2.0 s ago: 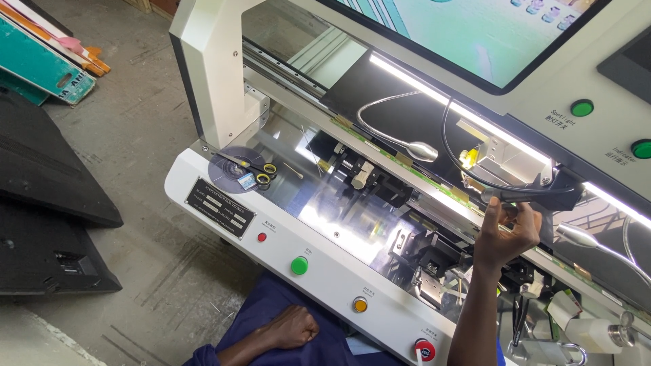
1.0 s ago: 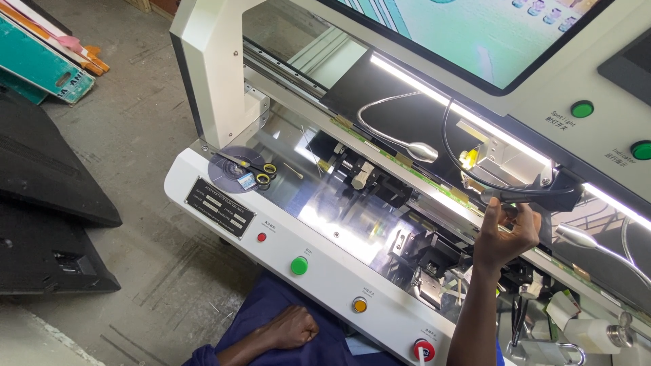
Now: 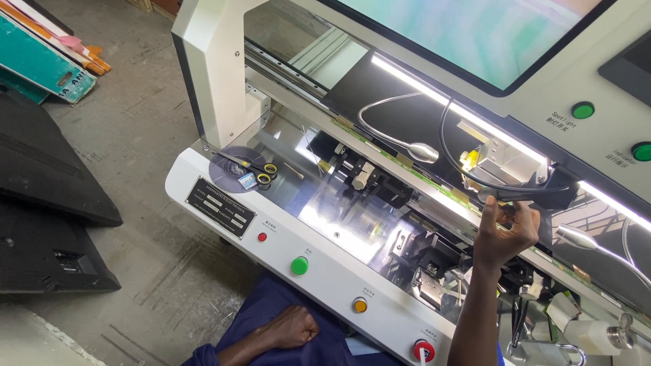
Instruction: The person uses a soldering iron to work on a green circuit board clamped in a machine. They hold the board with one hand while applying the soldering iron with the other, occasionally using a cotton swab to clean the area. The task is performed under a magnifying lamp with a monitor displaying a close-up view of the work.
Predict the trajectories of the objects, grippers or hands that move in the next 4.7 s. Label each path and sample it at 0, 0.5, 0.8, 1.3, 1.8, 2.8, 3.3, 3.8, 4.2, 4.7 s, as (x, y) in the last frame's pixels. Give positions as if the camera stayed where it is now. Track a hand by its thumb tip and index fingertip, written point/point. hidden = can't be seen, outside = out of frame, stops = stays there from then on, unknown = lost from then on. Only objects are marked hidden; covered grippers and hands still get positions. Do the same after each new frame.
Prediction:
right hand: (491, 197)/(503, 197) (491, 197)/(502, 198) (491, 197)/(502, 198) (491, 197)/(503, 197) (489, 197)/(502, 194) (488, 196)/(501, 192) (488, 196)/(501, 192) (487, 196)/(501, 192) (490, 195)/(503, 191) (489, 222)/(496, 226)

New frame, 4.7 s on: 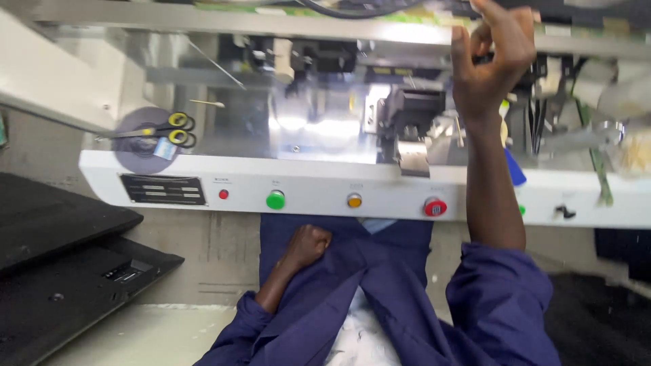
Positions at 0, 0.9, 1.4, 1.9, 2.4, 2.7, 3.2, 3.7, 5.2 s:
wooden cotton swab: hidden (500, 77) (466, 63) (424, 36) hidden hidden hidden (420, 29) hidden
left hand: (321, 245)/(323, 249) (345, 125)/(360, 126) (396, 10)/outside (395, 9)/(403, 3) (395, 8)/(398, 2) (399, 10)/(392, 8) (403, 9)/(404, 4) stops
right hand: (457, 25)/(470, 24) (472, 115)/(475, 117) (473, 70)/(476, 56) (429, 33)/(428, 52) (440, 36)/(437, 49) (445, 35)/(442, 49) (442, 35)/(440, 49) (439, 34)/(438, 46) (428, 41)/(437, 35)

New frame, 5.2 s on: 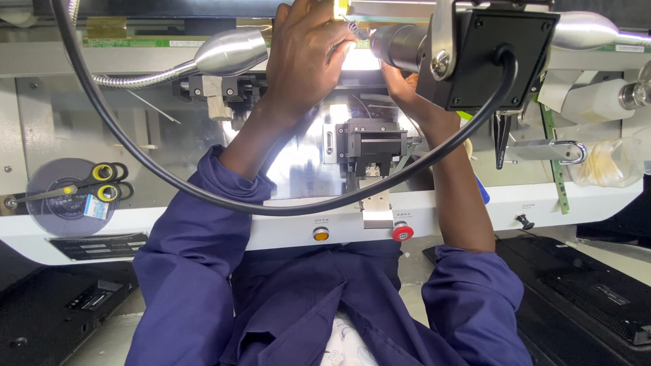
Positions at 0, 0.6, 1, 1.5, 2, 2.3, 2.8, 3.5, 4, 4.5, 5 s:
black microscope camera with lens barrel: (463, 55) (463, 55) (463, 55) (463, 55) (463, 55) (463, 55) (463, 55) (463, 55) (463, 55) outside (487, 23)
wooden cotton swab: hidden hidden hidden hidden (371, 58) (371, 56) (369, 48) (389, 54) hidden hidden hidden
left hand: (351, 44)/(350, 41) (351, 42)/(351, 41) (353, 43)/(351, 39) (350, 44)/(348, 42) (348, 47)/(349, 44) (346, 46)/(348, 45) (344, 46)/(358, 40) (340, 41)/(356, 38) (335, 48)/(341, 40) (357, 39)/(368, 18) (350, 38)/(348, 45)
right hand: (388, 60)/(397, 49) (394, 70)/(403, 52) (401, 73)/(407, 52) (405, 71)/(406, 46) (414, 63)/(405, 41) (414, 62)/(405, 39) (384, 64)/(387, 63) (397, 69)/(391, 64) (472, 161)/(443, 140) (437, 63)/(447, 34) (388, 39)/(422, 68)

